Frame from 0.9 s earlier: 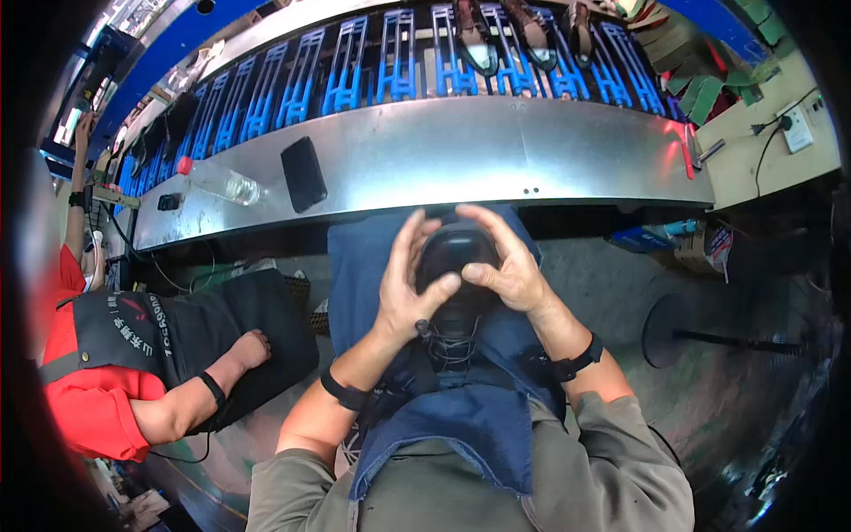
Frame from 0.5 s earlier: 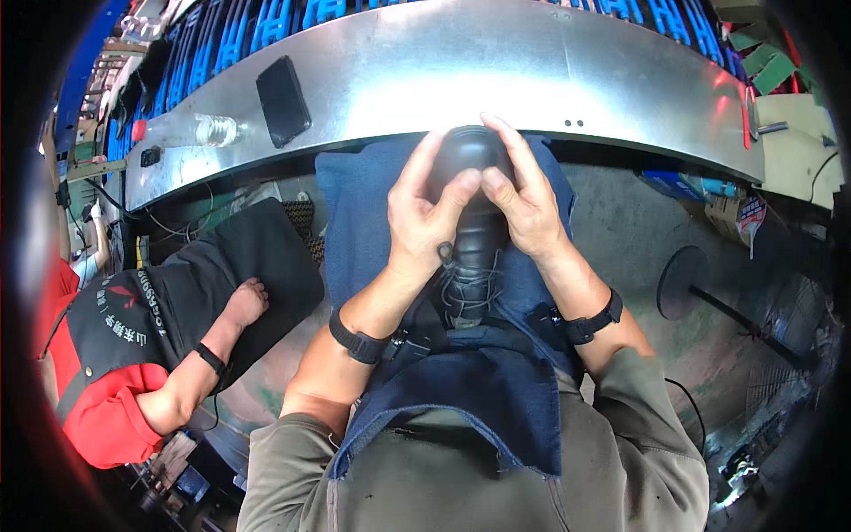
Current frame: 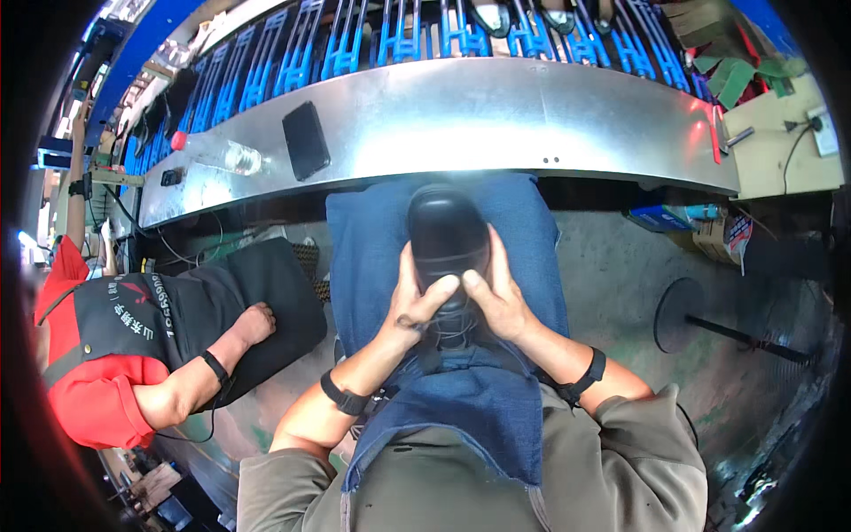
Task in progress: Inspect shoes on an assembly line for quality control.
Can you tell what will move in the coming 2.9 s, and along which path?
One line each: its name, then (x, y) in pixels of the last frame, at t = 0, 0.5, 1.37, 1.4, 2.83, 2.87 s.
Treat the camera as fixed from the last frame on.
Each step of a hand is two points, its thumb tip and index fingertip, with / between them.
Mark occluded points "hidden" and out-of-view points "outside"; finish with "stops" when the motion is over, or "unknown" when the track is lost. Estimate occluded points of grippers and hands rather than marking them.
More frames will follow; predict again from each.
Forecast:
black leather lace-up shoe: (449, 259) (506, 267) (370, 60) (352, 52) (627, 94) (627, 94)
left hand: (453, 274)/(429, 233) (453, 309)/(448, 243) (363, 19)/(373, 33) (349, 14)/(355, 29) unknown
right hand: (464, 275)/(489, 223) (613, 249)/(585, 229) (508, 36)/(522, 24) (501, 29)/(518, 13) unknown

